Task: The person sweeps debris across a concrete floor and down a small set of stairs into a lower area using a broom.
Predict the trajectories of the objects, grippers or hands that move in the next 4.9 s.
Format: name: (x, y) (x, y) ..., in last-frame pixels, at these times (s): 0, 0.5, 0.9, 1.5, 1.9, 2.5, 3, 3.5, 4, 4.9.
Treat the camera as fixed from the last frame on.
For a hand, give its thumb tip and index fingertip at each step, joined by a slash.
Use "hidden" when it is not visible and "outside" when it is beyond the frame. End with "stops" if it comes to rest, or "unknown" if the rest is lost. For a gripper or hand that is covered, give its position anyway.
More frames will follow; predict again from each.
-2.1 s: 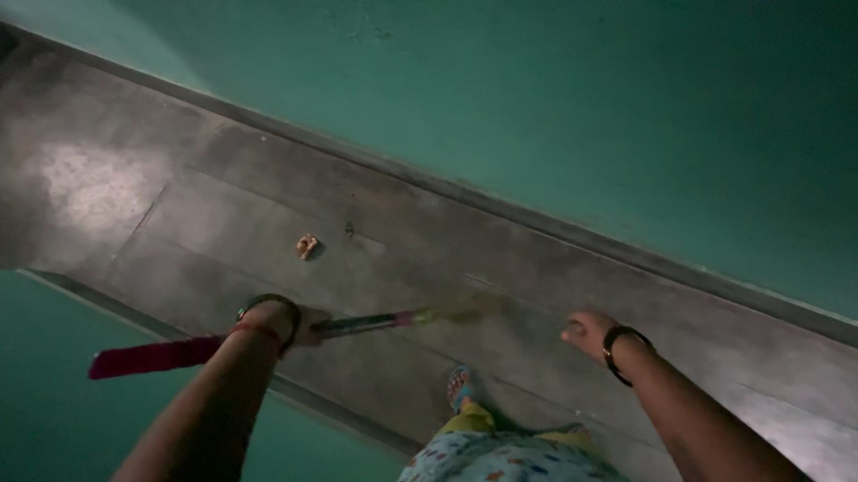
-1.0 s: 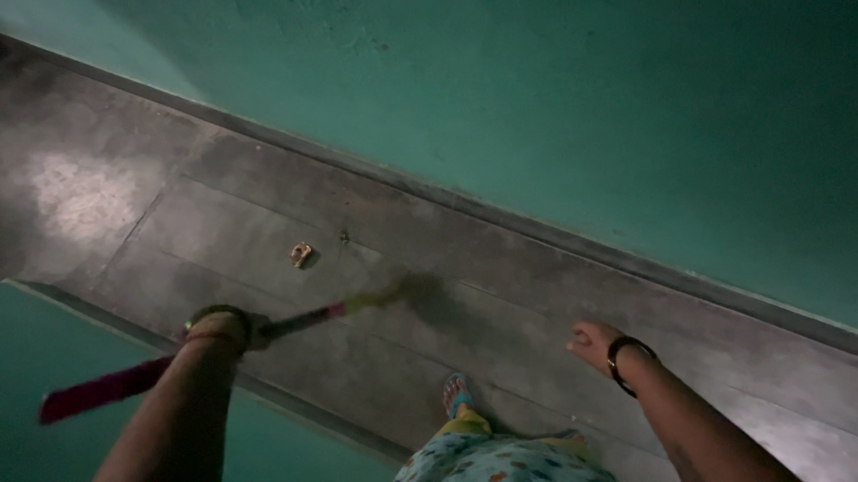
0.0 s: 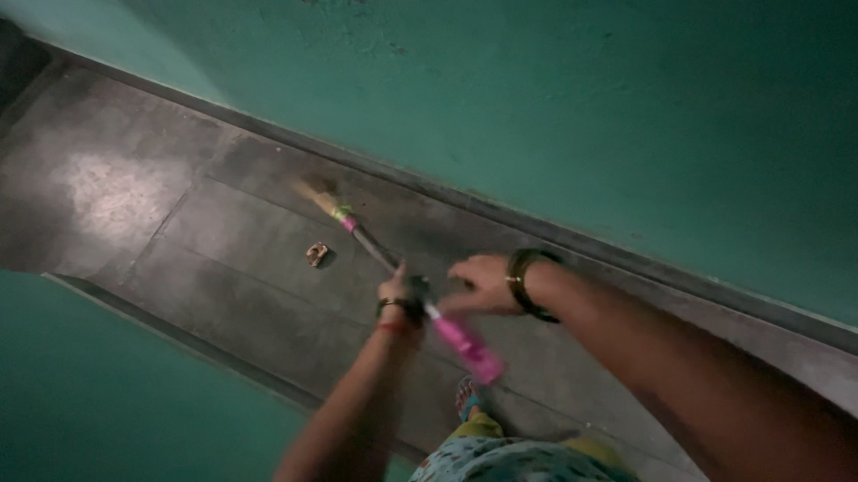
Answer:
grass broom with pink handle: (389, 265) (504, 272) (531, 335) (548, 295) (606, 261) (513, 349) (471, 296) (429, 345) (412, 304) (406, 293)
left hand: (403, 261)/(414, 269) (456, 264)/(470, 273) (354, 276)/(354, 277) (380, 288)/(378, 288) (387, 307)/(382, 300) (359, 301)/(354, 293) (299, 302)/(303, 297) (304, 293)/(311, 285) (281, 293)/(285, 278) (234, 306)/(235, 299)
right hand: (454, 313)/(461, 283) (544, 281)/(544, 264) (572, 330)/(573, 307) (589, 304)/(572, 276) (640, 258)/(646, 257) (548, 340)/(534, 322) (502, 308)/(502, 288) (456, 343)/(461, 318) (441, 312)/(435, 291) (433, 300)/(426, 276)

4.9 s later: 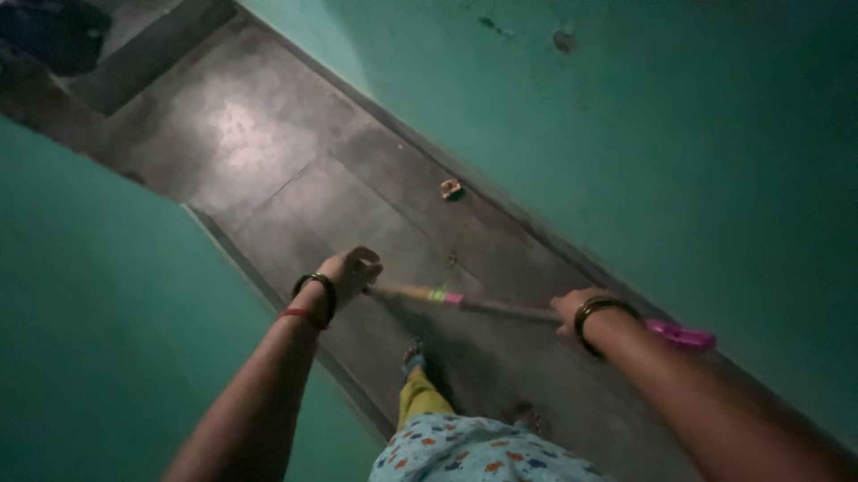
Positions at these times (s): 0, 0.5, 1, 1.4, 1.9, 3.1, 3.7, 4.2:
grass broom with pink handle: (534, 315) (521, 306) (457, 303) (475, 287) (479, 261) (375, 241) (412, 277) (428, 232)
left hand: (381, 267)/(379, 260) (379, 228)/(377, 225) (365, 221)/(364, 219) (356, 229)/(355, 228) (382, 240)/(381, 242) (377, 257)/(373, 256) (384, 259)/(381, 260) (420, 238)/(415, 240)
right hand: (563, 334)/(558, 305) (549, 320)/(550, 297) (485, 317)/(491, 299) (489, 301)/(502, 289) (498, 278)/(515, 269) (427, 290)/(439, 265) (511, 298)/(519, 285) (523, 324)/(534, 314)

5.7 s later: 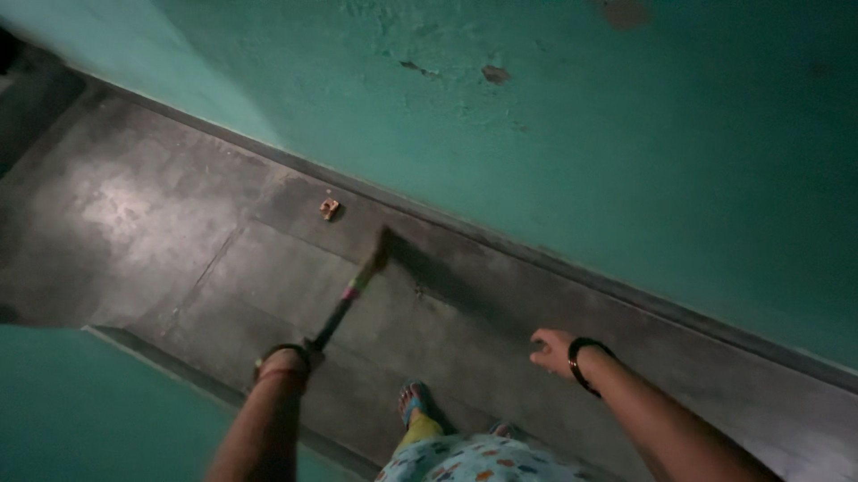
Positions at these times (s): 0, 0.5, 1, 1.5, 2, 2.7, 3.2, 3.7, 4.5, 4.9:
grass broom with pink handle: (324, 335) (361, 373) (301, 369) (377, 351) (294, 342) (255, 381) (182, 396) (149, 401) (139, 401) (314, 334)
left hand: (323, 354)/(310, 362) (340, 386)/(328, 391) (297, 373)/(287, 396) (363, 361)/(353, 370) (294, 348)/(283, 362) (252, 385)/(246, 390) (167, 415)/(160, 412) (150, 410)/(143, 415) (143, 417)/(135, 419) (299, 356)/(291, 363)
right hand: (534, 358)/(536, 339) (536, 338)/(538, 317) (543, 339)/(544, 320) (528, 341)/(529, 322) (531, 346)/(533, 328) (494, 331)/(494, 312) (486, 331)/(486, 312) (489, 326)/(488, 306) (495, 316)/(495, 299) (489, 323)/(492, 307)

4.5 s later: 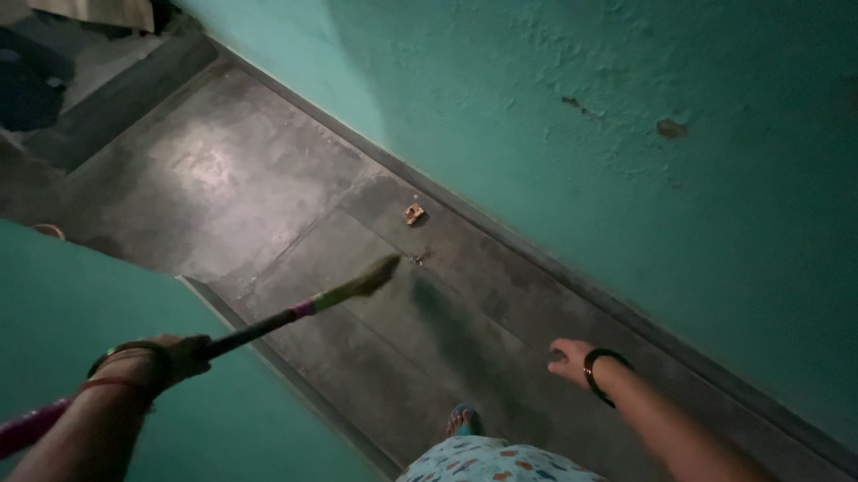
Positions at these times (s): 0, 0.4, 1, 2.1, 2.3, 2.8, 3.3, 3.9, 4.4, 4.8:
grass broom with pink handle: (208, 351) (367, 328) (297, 319) (277, 357) (303, 365) (265, 372) (407, 350) (461, 310) (379, 273) (382, 267)
left hand: (208, 368)/(199, 367) (349, 346)/(339, 350) (293, 328)/(284, 334) (279, 369)/(269, 370) (302, 368)/(293, 377) (268, 388)/(259, 386) (393, 361)/(389, 352) (455, 324)/(451, 318) (369, 284)/(366, 289) (366, 281)/(365, 281)
right hand: (554, 367)/(555, 348) (546, 371)/(551, 354) (552, 373)/(556, 354) (551, 381)/(553, 361) (548, 381)/(549, 361) (547, 379)/(547, 358) (569, 368)/(568, 347) (600, 387)/(601, 369) (530, 373)/(537, 357) (421, 346)/(423, 336)

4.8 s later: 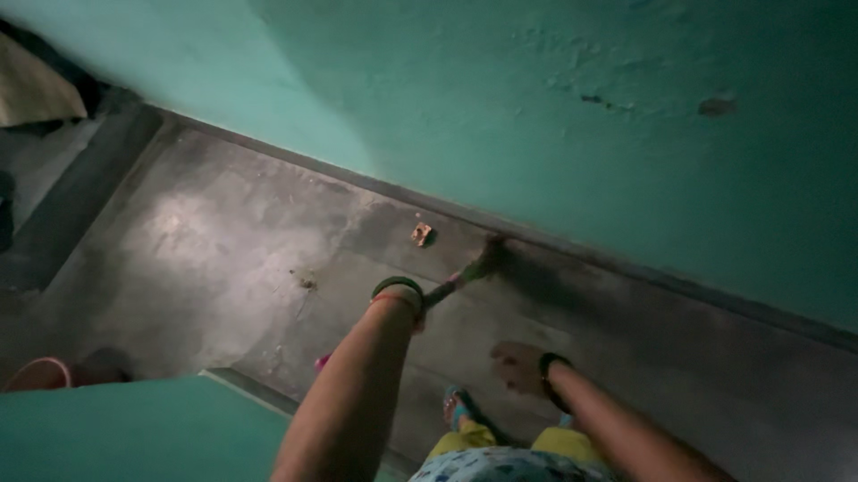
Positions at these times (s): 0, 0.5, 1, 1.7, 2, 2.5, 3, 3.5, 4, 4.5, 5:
grass broom with pink handle: (429, 300) (430, 320) (532, 322) (517, 342) (546, 316) (518, 328) (526, 311) (508, 295) (456, 308) (469, 282) (465, 276)
crumpled orange wrapper: (421, 233) (421, 233) (421, 233) (421, 233) (421, 233) (399, 235) (390, 220) (367, 209) (360, 211) (365, 206) (302, 248)
left hand: (418, 320)/(415, 319) (425, 336)/(427, 329) (536, 326)/(532, 321) (482, 324)/(481, 320) (482, 330)/(481, 322) (467, 327)/(468, 323) (460, 320)/(461, 315) (451, 315)/(454, 312) (429, 314)/(434, 313) (415, 313)/(421, 312) (426, 297)/(430, 296)
right hand: (497, 368)/(492, 356) (473, 335)/(470, 345) (531, 313)/(522, 325) (529, 361)/(522, 342) (545, 338)/(558, 315) (530, 353)/(530, 322) (542, 348)/(549, 318) (519, 322)/(529, 293) (480, 333)/(477, 305) (480, 308)/(487, 281) (478, 298)/(484, 275)

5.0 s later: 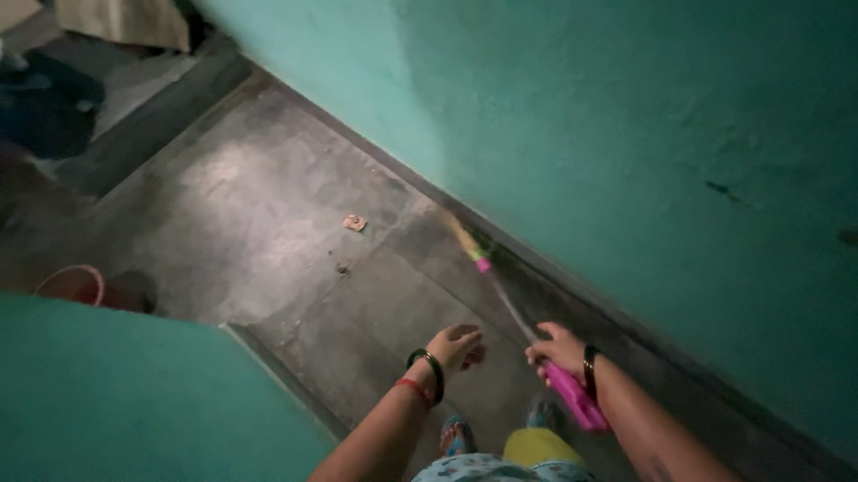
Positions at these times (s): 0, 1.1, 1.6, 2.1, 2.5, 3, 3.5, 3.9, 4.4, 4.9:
grass broom with pink handle: (520, 321) (502, 270) (501, 264) (485, 295) (474, 337) (493, 346) (463, 387) (457, 436) (469, 394) (508, 395)
left hand: (476, 332)/(478, 330) (453, 350)/(442, 342) (449, 368)/(434, 358) (415, 403)/(408, 389) (408, 460)/(402, 442) outside/(382, 464) outside outside outside/(382, 465) (378, 459)/(378, 439)
right hand: (530, 351)/(537, 325) (529, 287)/(519, 267) (518, 282)/(513, 274) (510, 310)/(510, 314) (495, 365)/(503, 366) (497, 374)/(499, 376) (481, 406)/(481, 405) (460, 455)/(464, 453) (505, 417)/(487, 387) (554, 391)/(520, 365)

